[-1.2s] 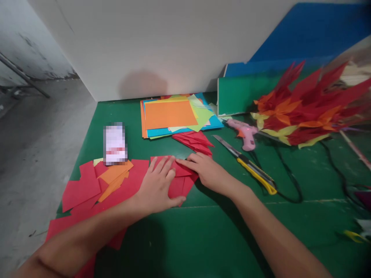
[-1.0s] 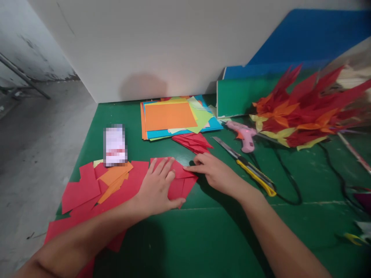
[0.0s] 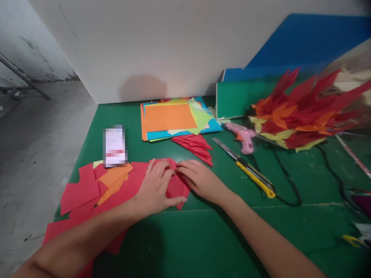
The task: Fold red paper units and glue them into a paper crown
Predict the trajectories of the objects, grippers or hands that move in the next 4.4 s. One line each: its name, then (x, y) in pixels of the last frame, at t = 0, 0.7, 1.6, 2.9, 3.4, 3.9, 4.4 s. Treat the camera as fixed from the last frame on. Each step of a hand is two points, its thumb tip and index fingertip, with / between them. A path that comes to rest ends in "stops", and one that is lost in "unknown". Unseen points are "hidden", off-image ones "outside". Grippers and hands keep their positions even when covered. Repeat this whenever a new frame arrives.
left hand: (183, 194)/(175, 174) (161, 164)/(155, 152) (176, 182)/(177, 177) (172, 189)/(178, 178) (172, 190)/(178, 180) (178, 188)/(174, 164) (164, 177)/(161, 182)
right hand: (184, 175)/(174, 171) (185, 175)/(173, 172) (184, 177)/(177, 175) (183, 171)/(173, 167) (180, 169)/(170, 160) stops

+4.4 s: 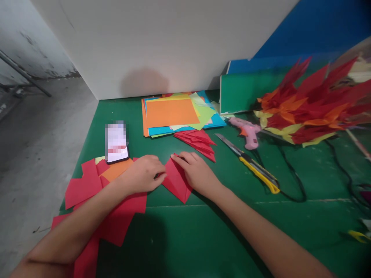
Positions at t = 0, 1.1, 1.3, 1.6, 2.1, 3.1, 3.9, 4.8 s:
left hand: (166, 172)/(164, 177) (170, 187)/(156, 176) (169, 186)/(152, 178) (174, 177)/(178, 171) (177, 176)/(175, 173) (176, 175)/(177, 169) (176, 176)/(178, 167) (176, 175)/(182, 163)
right hand: (185, 165)/(171, 157) (184, 165)/(172, 156) (185, 165)/(172, 156) (185, 164)/(172, 153) (185, 167)/(181, 156) (193, 163)/(184, 162) stops

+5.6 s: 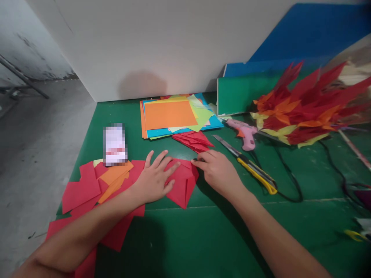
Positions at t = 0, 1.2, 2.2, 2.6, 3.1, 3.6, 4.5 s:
left hand: (175, 178)/(180, 164) (175, 179)/(176, 165) (164, 168)/(165, 156) (159, 160)/(157, 150) (159, 161)/(161, 155) (163, 166)/(165, 171) (164, 168)/(165, 173)
right hand: (200, 161)/(190, 162) (180, 174)/(177, 169) (183, 168)/(172, 159) (187, 168)/(176, 159) (185, 171)/(170, 163) (186, 170)/(172, 162) (186, 169)/(173, 160)

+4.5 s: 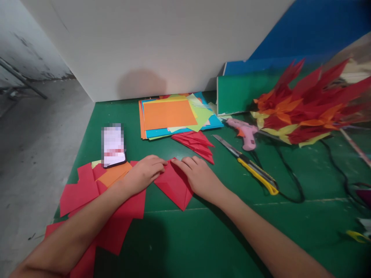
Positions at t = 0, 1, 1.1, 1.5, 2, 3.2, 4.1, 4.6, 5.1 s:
left hand: (163, 169)/(164, 174) (164, 170)/(164, 175) (164, 169)/(164, 175) (164, 170)/(165, 174) (161, 169)/(160, 174) (160, 167)/(155, 166) (174, 189)/(169, 176) (173, 188)/(164, 181) (173, 183)/(167, 180)
right hand: (186, 170)/(172, 161) (187, 170)/(172, 159) (187, 170)/(172, 159) (187, 170)/(172, 159) (188, 170)/(172, 158) (187, 170)/(172, 156) (189, 168)/(175, 160) (182, 168)/(179, 164) (188, 165)/(187, 151)

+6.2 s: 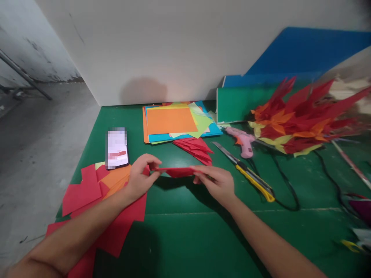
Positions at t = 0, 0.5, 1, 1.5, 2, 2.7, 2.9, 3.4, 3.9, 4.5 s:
left hand: (161, 167)/(159, 166) (156, 172)/(168, 177) (174, 191)/(173, 168) (175, 192)/(173, 170) (175, 193)/(169, 174) (175, 198)/(171, 175) (174, 194)/(172, 173) (167, 170)/(165, 167) (169, 172)/(163, 165) (170, 175)/(167, 165)
right hand: (196, 171)/(186, 169) (190, 186)/(183, 176) (186, 183)/(188, 186) (191, 177)/(195, 181) (194, 179)/(190, 176) (187, 188)/(180, 173) (186, 184)/(179, 172) (193, 169)/(186, 165) (186, 170)/(185, 166) (187, 172)/(185, 164)

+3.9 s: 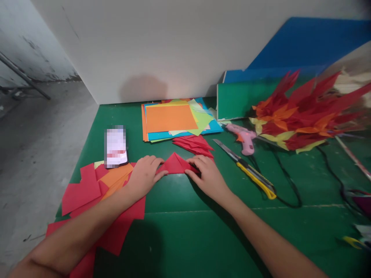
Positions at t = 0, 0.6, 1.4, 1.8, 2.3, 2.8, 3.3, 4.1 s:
folded red paper sheet: (175, 165) (176, 167) (183, 176) (188, 171) (189, 172) (189, 171) (187, 172) (181, 184)
left hand: (169, 170)/(163, 164) (170, 174)/(166, 163) (175, 179)/(175, 172) (171, 172)/(168, 169) (168, 169)/(168, 171) (169, 169)/(167, 173) (173, 177)/(173, 166) (178, 186)/(178, 184)
right hand: (186, 168)/(185, 164) (187, 170)/(184, 162) (186, 166)/(187, 169) (195, 159)/(196, 162) (196, 163)/(196, 165) (197, 161)/(197, 164) (195, 161)/(194, 163) (182, 172)/(182, 175)

